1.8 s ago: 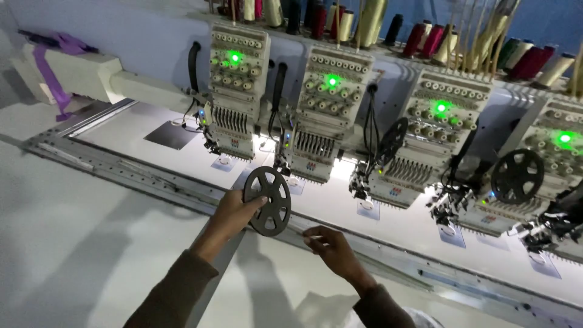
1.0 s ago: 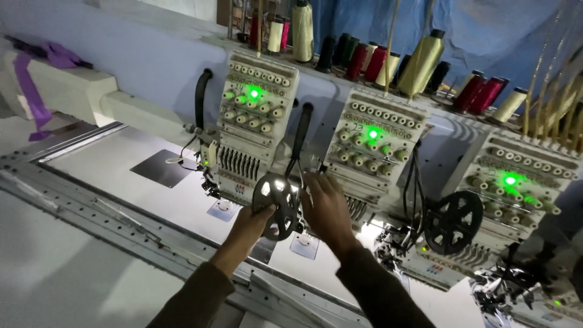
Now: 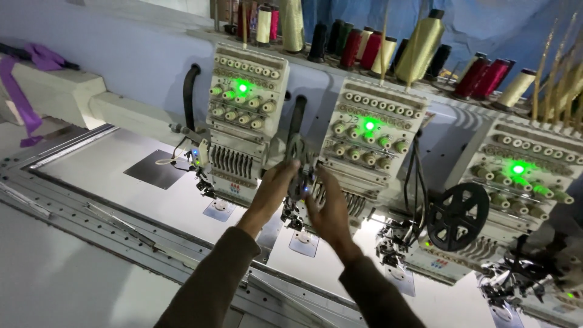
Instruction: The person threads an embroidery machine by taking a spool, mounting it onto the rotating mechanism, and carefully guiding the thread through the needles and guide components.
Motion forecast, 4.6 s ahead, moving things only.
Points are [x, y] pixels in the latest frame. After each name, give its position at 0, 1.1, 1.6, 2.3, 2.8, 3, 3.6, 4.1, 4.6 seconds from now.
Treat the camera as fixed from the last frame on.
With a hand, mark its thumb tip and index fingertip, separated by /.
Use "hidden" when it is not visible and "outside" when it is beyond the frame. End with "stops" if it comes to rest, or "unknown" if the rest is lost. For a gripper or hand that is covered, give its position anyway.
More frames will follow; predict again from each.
black spoked reel: [297, 166] [301, 177] stops
thin shiny thread: hidden [289, 219] [299, 232] [289, 258] [286, 265] [284, 266] [278, 247] [276, 238] [279, 230]
left hand: [299, 162]/[303, 169] [301, 168]/[300, 168] [298, 220]/[300, 220] [302, 242]/[298, 242] [289, 257]/[286, 260] [285, 262]/[282, 265] [274, 242]/[276, 246] [272, 234]/[273, 240] [277, 227]/[277, 231]
right hand: [307, 193]/[315, 168] [286, 223]/[285, 219] [303, 232]/[306, 230] [289, 264]/[283, 270] [289, 269]/[287, 278] [288, 270]/[283, 275] [282, 249]/[278, 252] [283, 238]/[281, 238] [282, 234]/[279, 240]

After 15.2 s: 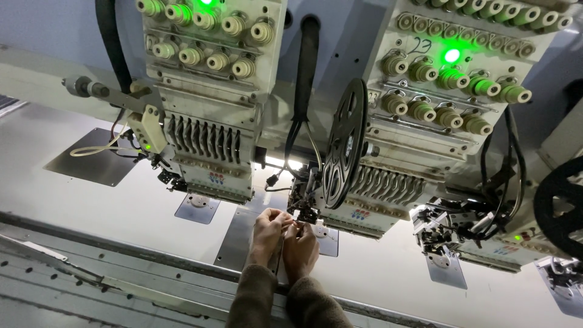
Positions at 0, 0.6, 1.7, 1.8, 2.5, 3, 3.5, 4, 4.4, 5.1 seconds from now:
left hand: [286, 213]/[286, 214] [290, 216]/[287, 214] [294, 216]/[288, 214] stops
right hand: [295, 226]/[290, 226] [293, 220]/[290, 225] [292, 219]/[289, 227] [293, 232]/[292, 229] [290, 243]/[295, 220] [287, 244]/[296, 215] [290, 243]/[305, 218] stops

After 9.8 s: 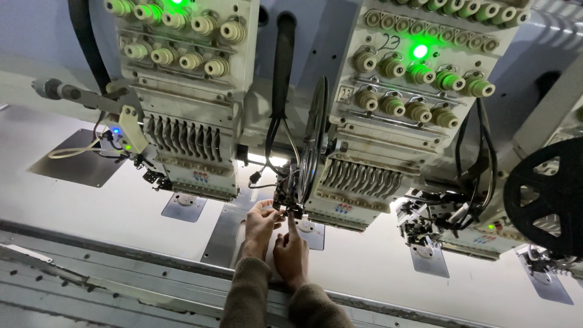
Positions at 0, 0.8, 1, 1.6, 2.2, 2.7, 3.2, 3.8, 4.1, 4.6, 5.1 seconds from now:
left hand: [283, 210]/[273, 201] [284, 210]/[271, 201] [282, 210]/[272, 201] [283, 211]/[272, 202] [282, 211]/[272, 202] [262, 212]/[263, 205] [299, 199]/[312, 178] [308, 195]/[319, 181] [306, 195]/[317, 178] [303, 190]/[312, 177] [309, 190]/[312, 182]
right hand: [281, 237]/[290, 211] [276, 237]/[281, 216] [279, 234]/[295, 213] [292, 236]/[307, 213] [292, 237]/[296, 226] [283, 242]/[280, 248] [298, 256]/[315, 230] [296, 261]/[306, 225] stops

